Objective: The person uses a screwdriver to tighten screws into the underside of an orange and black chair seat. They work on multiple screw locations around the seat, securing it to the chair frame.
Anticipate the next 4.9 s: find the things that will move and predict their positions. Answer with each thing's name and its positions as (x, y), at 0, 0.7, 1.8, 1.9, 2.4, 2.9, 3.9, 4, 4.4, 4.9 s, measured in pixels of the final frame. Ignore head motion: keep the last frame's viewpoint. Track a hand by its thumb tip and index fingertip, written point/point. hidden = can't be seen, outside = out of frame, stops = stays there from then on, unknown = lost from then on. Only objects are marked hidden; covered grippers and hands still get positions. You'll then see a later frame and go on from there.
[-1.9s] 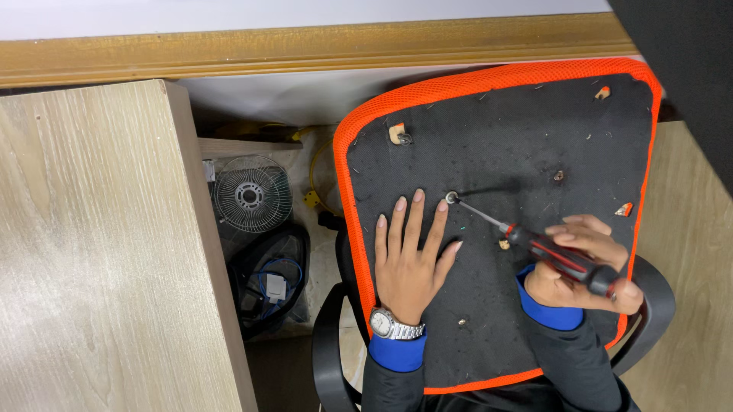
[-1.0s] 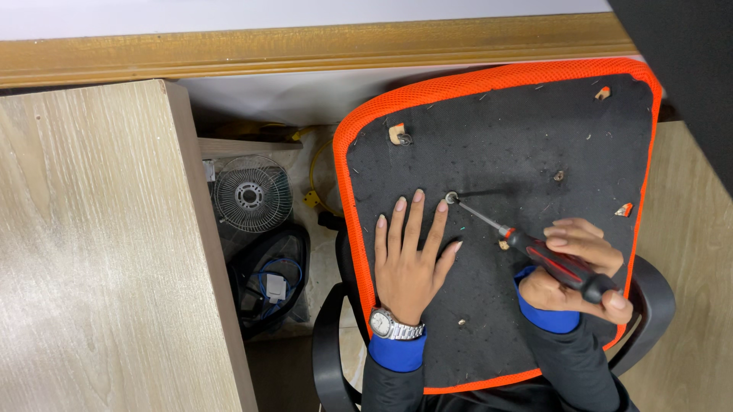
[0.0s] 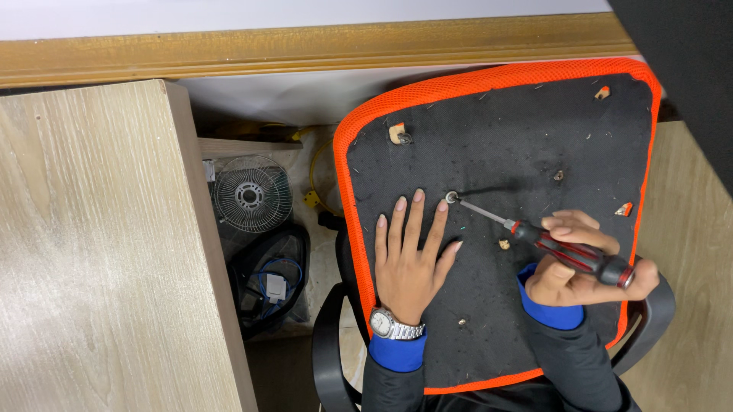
red and black screwdriver: (554, 244) (559, 237) (547, 252) (550, 251) (558, 240) (556, 240) (549, 252) (549, 252) (544, 256) (553, 246)
right hand: (558, 265)/(645, 260) (568, 261)/(664, 256) (550, 270)/(649, 270) (557, 274)/(661, 269) (561, 265)/(669, 265) (552, 255)/(656, 269) (557, 271)/(623, 269) (568, 283)/(634, 271) (575, 299)/(623, 276) (569, 277)/(643, 256)

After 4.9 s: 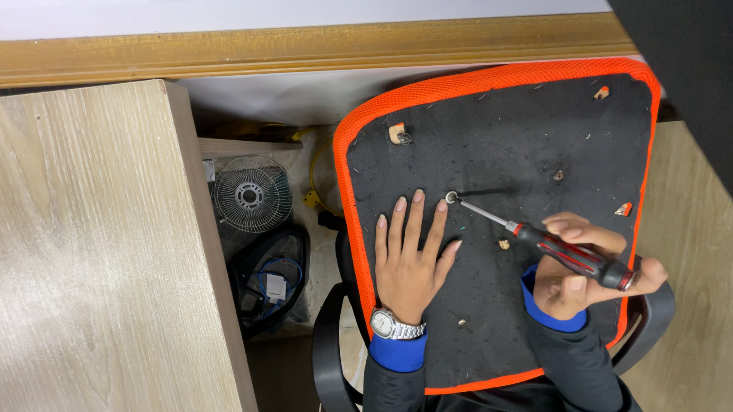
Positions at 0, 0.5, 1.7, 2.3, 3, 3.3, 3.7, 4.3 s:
red and black screwdriver: (554, 246) (556, 243) (548, 257) (545, 259) (529, 268) (531, 268) (541, 262) (536, 263)
left hand: (459, 239)/(442, 204) (458, 239)/(442, 204) (460, 207)/(461, 191) (464, 210)/(463, 194) (455, 219)/(455, 198) (458, 222)/(457, 199) (467, 226)/(469, 201) (472, 229)/(463, 198)
right hand: (570, 277)/(644, 256) (573, 265)/(644, 256) (556, 277)/(651, 298) (554, 260)/(620, 297) (524, 272)/(599, 312) (531, 271)/(603, 309) (545, 281)/(620, 300) (537, 281)/(612, 297)

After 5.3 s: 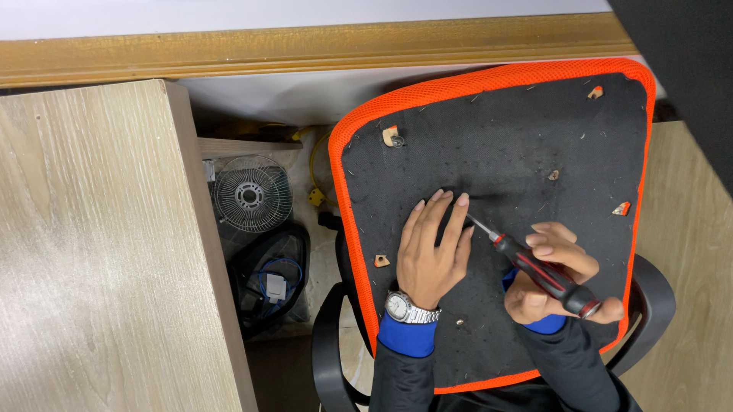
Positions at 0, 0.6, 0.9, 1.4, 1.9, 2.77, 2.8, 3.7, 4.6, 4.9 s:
red and black screwdriver: (529, 263) (525, 260) (532, 264) (531, 262) (538, 258) (544, 252) stops
left hand: (466, 225)/(463, 195) (467, 226)/(465, 195) (470, 230)/(467, 199) (471, 232)/(469, 198) (461, 220)/(465, 198) (440, 227)/(451, 198) (441, 228)/(451, 198) (450, 230)/(460, 198) stops
right hand: (536, 296)/(613, 302) (531, 274)/(596, 298) (533, 288)/(617, 305) (533, 283)/(619, 308) (548, 282)/(635, 299) (545, 266)/(641, 292) (543, 264)/(635, 289) (546, 262)/(643, 287) (544, 267)/(632, 283) (552, 275)/(656, 288)

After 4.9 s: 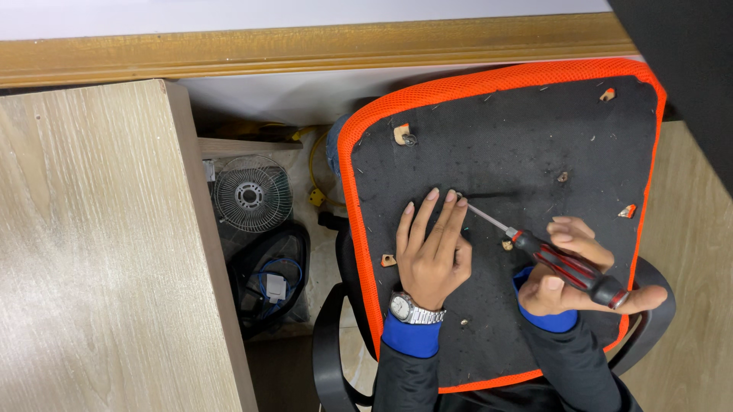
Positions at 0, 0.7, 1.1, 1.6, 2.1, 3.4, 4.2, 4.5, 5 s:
right hand: (553, 276)/(657, 289) (541, 274)/(627, 301) (545, 274)/(623, 293) (544, 270)/(639, 292) (544, 273)/(635, 298) (535, 278)/(624, 298) (553, 258)/(644, 298) (556, 262)/(653, 298) (558, 252)/(644, 295)

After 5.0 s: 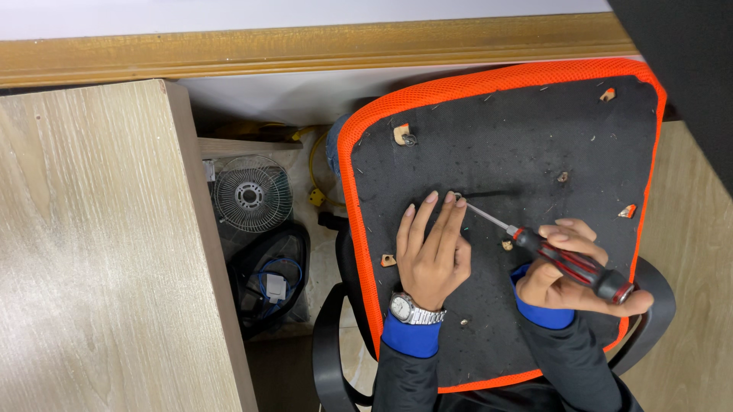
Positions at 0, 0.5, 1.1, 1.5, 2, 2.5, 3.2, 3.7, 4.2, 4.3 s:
right hand: (558, 252)/(644, 295) (545, 269)/(645, 288) (549, 267)/(643, 285) (547, 270)/(643, 293) (549, 264)/(645, 290) (547, 275)/(647, 295) (550, 266)/(656, 286) (557, 266)/(638, 293) (557, 272)/(654, 290) (556, 276)/(652, 293)

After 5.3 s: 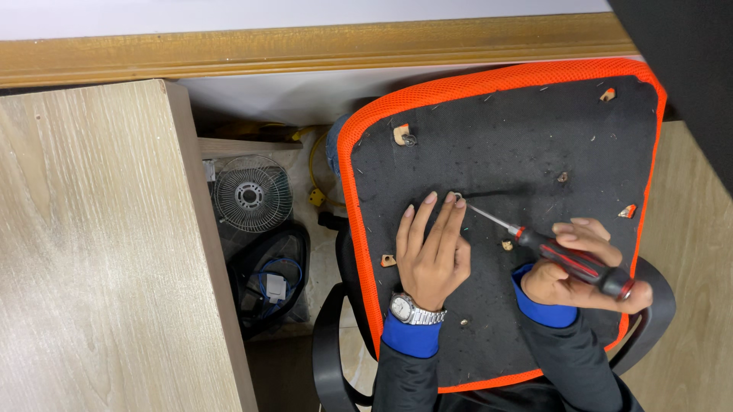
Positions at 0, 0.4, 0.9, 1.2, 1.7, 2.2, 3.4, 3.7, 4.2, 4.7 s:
red and black screwdriver: (553, 251) (557, 248) (548, 255) (547, 257) (539, 264) (529, 271) (552, 249) (558, 246) (539, 255) (535, 264)
left hand: (450, 229)/(458, 199) (458, 219)/(455, 199) (462, 218)/(455, 193) (463, 219)/(456, 192) (463, 219)/(456, 193) (462, 218)/(456, 192) (468, 220)/(459, 186) (464, 220)/(455, 187) (458, 221)/(450, 189) (457, 222)/(448, 191)
right hand: (556, 270)/(650, 286) (558, 261)/(649, 283) (549, 274)/(639, 289) (554, 270)/(644, 295) (544, 260)/(620, 310) (522, 265)/(583, 313) (557, 262)/(648, 287) (560, 270)/(664, 286) (552, 273)/(638, 305) (537, 272)/(607, 307)

